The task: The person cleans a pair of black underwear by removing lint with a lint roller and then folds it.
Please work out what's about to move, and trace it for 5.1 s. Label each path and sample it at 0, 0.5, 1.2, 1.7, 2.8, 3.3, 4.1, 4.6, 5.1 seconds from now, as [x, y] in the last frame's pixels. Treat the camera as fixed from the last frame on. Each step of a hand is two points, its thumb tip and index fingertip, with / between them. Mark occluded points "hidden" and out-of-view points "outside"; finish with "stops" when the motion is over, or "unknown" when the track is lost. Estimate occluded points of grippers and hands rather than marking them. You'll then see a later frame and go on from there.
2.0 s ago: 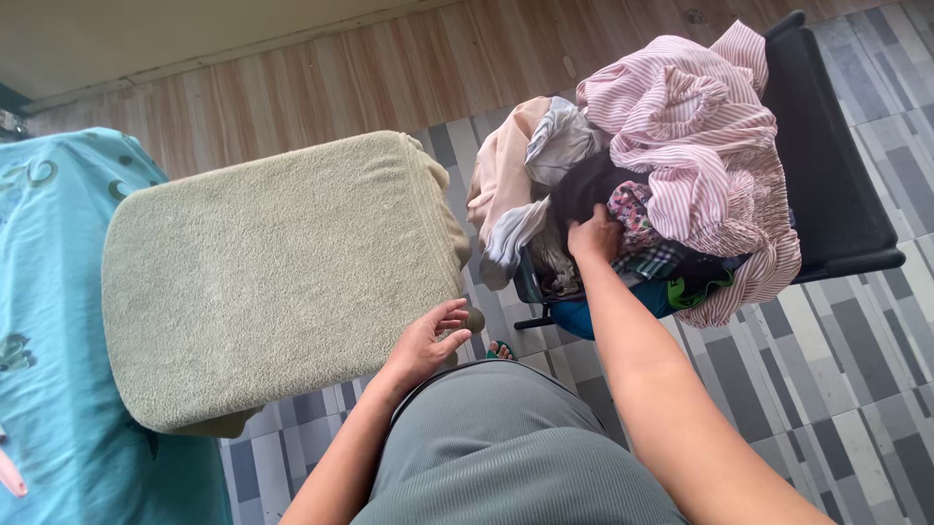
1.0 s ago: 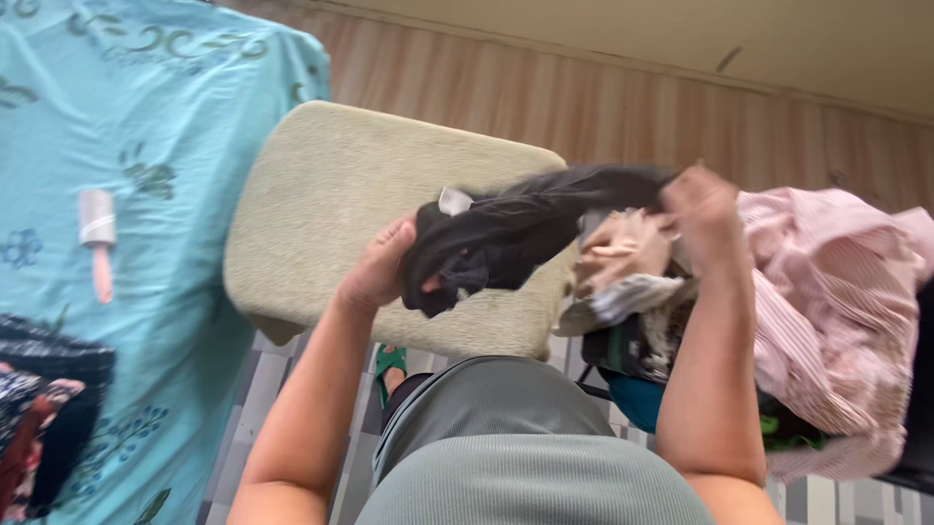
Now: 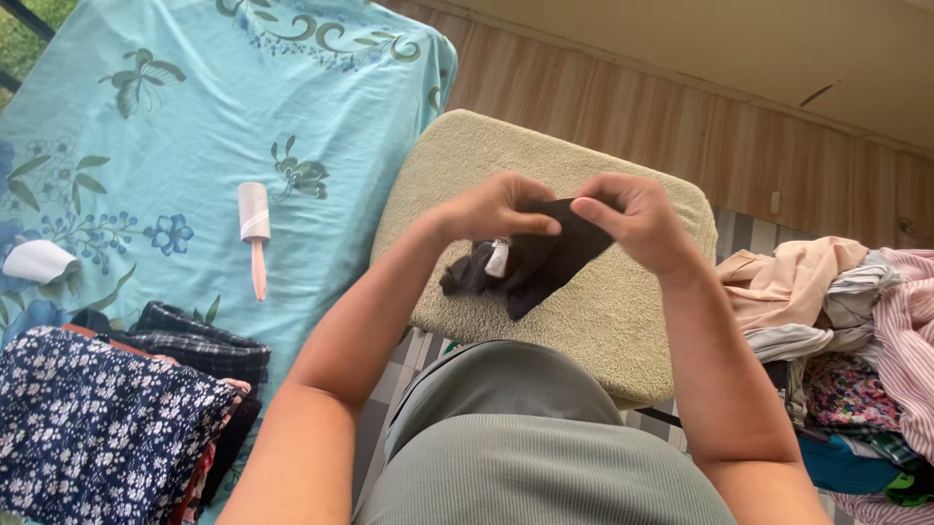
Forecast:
black underwear: [537, 260] [613, 242] [557, 196] [539, 231] stops
lint roller with pink handle: [255, 233] [255, 233] [255, 233] [255, 233] [595, 213] [625, 210] [627, 207] [590, 224] [535, 229]
white lint roller sheet: hidden hidden hidden hidden hidden hidden hidden [566, 217] [469, 228]
left hand: [557, 230]/[557, 227] [520, 221]/[517, 222] [452, 217]/[451, 204] [350, 249]/[355, 237] [556, 236]/[554, 209] [615, 221]/[604, 221] [602, 222]/[602, 223] [512, 230]/[514, 234] [400, 262]/[404, 264]
right hand: [577, 205]/[575, 213] [808, 156]/[799, 177] [618, 310]/[632, 274] [570, 324]/[566, 313] [574, 237]/[589, 222] [602, 236]/[631, 220] [599, 242]/[641, 215] [577, 259]/[606, 234] [539, 263]/[553, 230]

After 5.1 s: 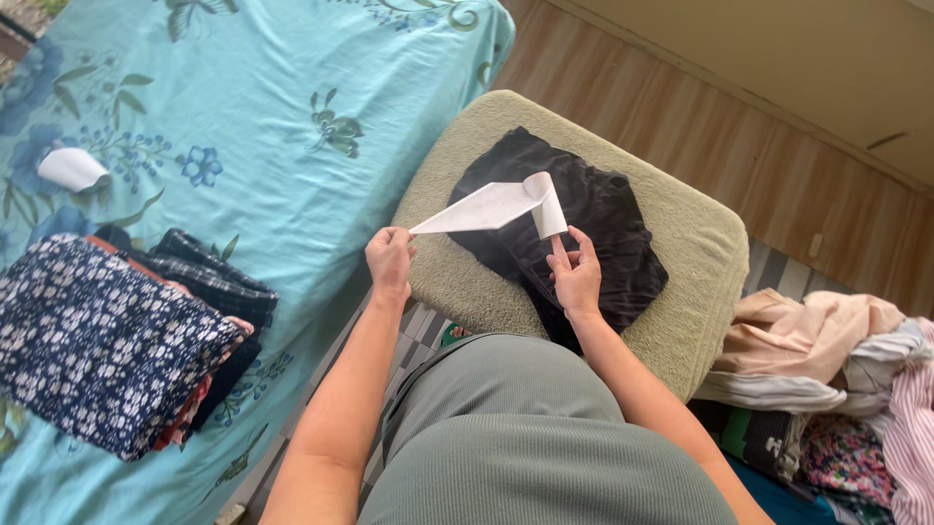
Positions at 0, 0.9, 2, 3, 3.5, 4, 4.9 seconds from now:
lint roller with pink handle: [550, 223] [589, 258] [711, 279] [587, 284] [631, 242] [669, 191] [639, 173]
white lint roller sheet: [482, 209] [115, 192] stops
left hand: [406, 231]/[409, 233] [340, 230]/[325, 222] [520, 345]/[561, 331] [512, 348]/[540, 303] [522, 336]/[533, 282] [520, 337]/[527, 285] [486, 319]/[502, 267]
right hand: [547, 258]/[569, 228] [593, 287]/[606, 281] [694, 317]/[701, 305] [598, 316]/[591, 302] [635, 278]/[631, 268] [666, 224]/[668, 212] [632, 216]/[637, 207]

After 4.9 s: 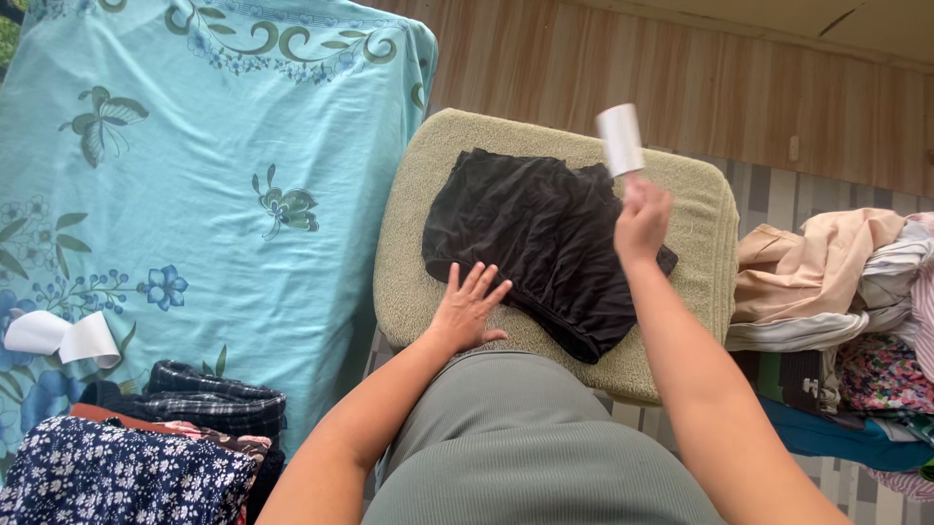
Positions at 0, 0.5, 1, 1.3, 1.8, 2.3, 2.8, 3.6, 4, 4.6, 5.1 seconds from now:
black underwear: [543, 245] [543, 245] [543, 245] [543, 245] [543, 245] [543, 245] [543, 245] [586, 237] [637, 190] [565, 153] [523, 228]
lint roller with pink handle: [626, 160] [537, 190] [465, 248] [503, 166] [474, 240] [569, 148] [598, 202] [716, 291] [721, 225] [763, 200] [612, 301]
left hand: [508, 340]/[509, 283] [480, 322]/[489, 276] [455, 314]/[461, 268] [452, 313]/[458, 266] [452, 312]/[459, 266] [477, 308]/[472, 266] [516, 328]/[525, 288] [692, 238]/[686, 221] [572, 78]/[570, 65] [447, 105]/[446, 99] [409, 240]/[390, 237]
right hand: [626, 196]/[628, 185] [557, 210]/[551, 201] [497, 258]/[485, 249] [526, 184]/[518, 175] [501, 259]/[490, 247] [586, 183]/[585, 173] [618, 224]/[612, 214] [664, 309]/[670, 305] [699, 255]/[698, 258] [722, 229]/[717, 224] [606, 331]/[611, 327]

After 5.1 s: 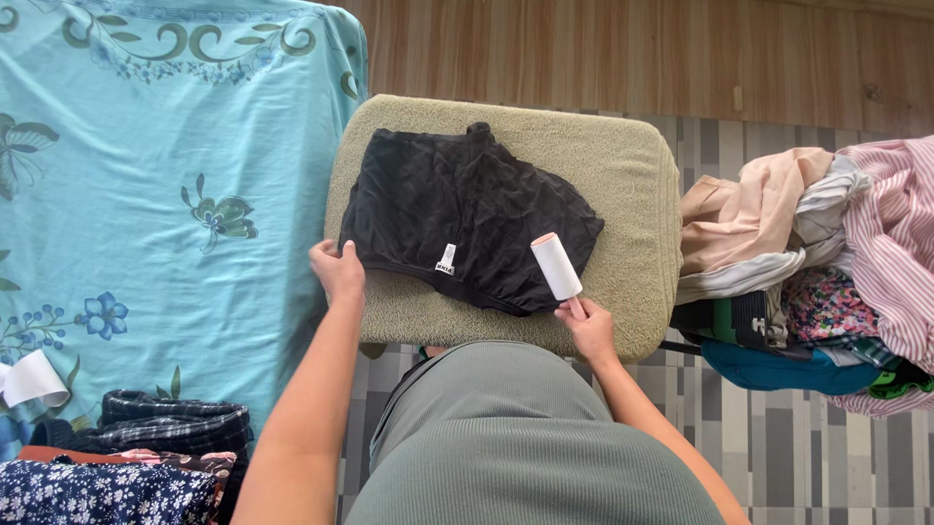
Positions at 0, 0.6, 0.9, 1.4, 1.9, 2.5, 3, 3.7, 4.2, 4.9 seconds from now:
lint roller with pink handle: [562, 281] [588, 257] [619, 223] [580, 213] [511, 284] [526, 212] [523, 187] [495, 202] [451, 250] [444, 194]
left hand: [350, 244]/[331, 243] [501, 351]/[527, 318] [503, 332]/[530, 312] [494, 340]/[512, 318] [481, 339]/[496, 310] [466, 346]/[473, 303] [462, 345]/[471, 303] [453, 349]/[455, 296] [447, 336]/[439, 285] [434, 329]/[418, 276]
right hand: [559, 312]/[564, 307] [609, 279]/[605, 270] [639, 255]/[633, 242] [606, 233]/[602, 226] [542, 294]/[533, 285] [555, 237]/[550, 233] [549, 204]/[546, 197] [519, 216]/[517, 207] [485, 261]/[477, 254] [477, 212]/[473, 209]

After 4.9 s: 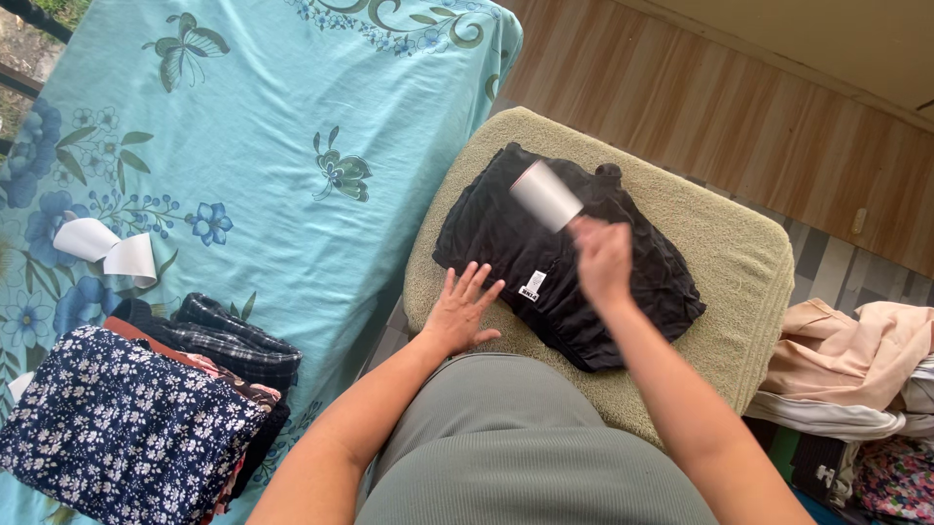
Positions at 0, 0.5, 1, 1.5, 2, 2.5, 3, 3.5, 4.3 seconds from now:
black underwear: [562, 255] [562, 255] [562, 255] [562, 255] [562, 255] [562, 255] [562, 255] [562, 255] [535, 247]
lint roller with pink handle: [559, 210] [550, 156] [446, 217] [505, 117] [495, 172] [470, 253] [563, 163] [586, 270] [749, 350]
left hand: [501, 335]/[502, 279] [480, 328]/[490, 276] [449, 317]/[456, 267] [445, 316]/[456, 265] [445, 318]/[455, 267] [450, 318]/[458, 270] [453, 326]/[458, 277] [485, 364]/[518, 323] [479, 267]/[474, 259]
right hand: [586, 239]/[583, 234] [582, 186]/[578, 178] [498, 254]/[493, 243] [552, 165]/[550, 156] [537, 203]/[534, 197] [523, 277]/[516, 267] [587, 190]/[594, 187] [596, 286]/[598, 278] [596, 336]/[639, 306]

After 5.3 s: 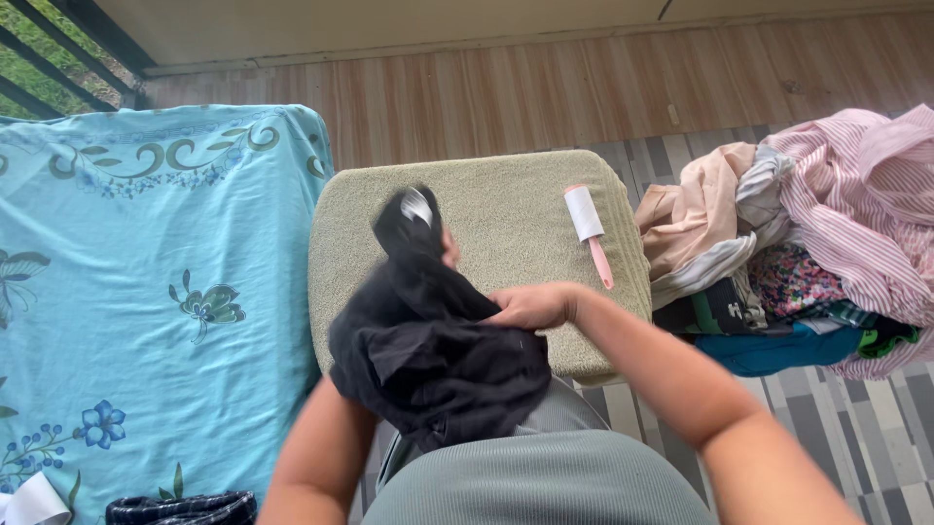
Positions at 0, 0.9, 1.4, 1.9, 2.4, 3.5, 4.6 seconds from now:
black underwear: [430, 343] [474, 277] [463, 187] [440, 237] [435, 265] [448, 276] [445, 278]
lint roller with pink handle: [590, 232] [590, 232] [590, 232] [590, 232] [590, 232] [590, 232] [585, 308]
left hand: [423, 238]/[443, 246] [327, 205]/[333, 201] [327, 133]/[322, 128] [357, 309]/[353, 282] [357, 346]/[355, 340] [376, 375]/[364, 348] [535, 374]/[548, 347]
right hand: [484, 327]/[469, 329] [639, 205]/[620, 213] [576, 149]/[585, 114] [547, 315]/[545, 275] [536, 342]/[530, 324] [546, 357]/[530, 348] [588, 307]/[580, 300]

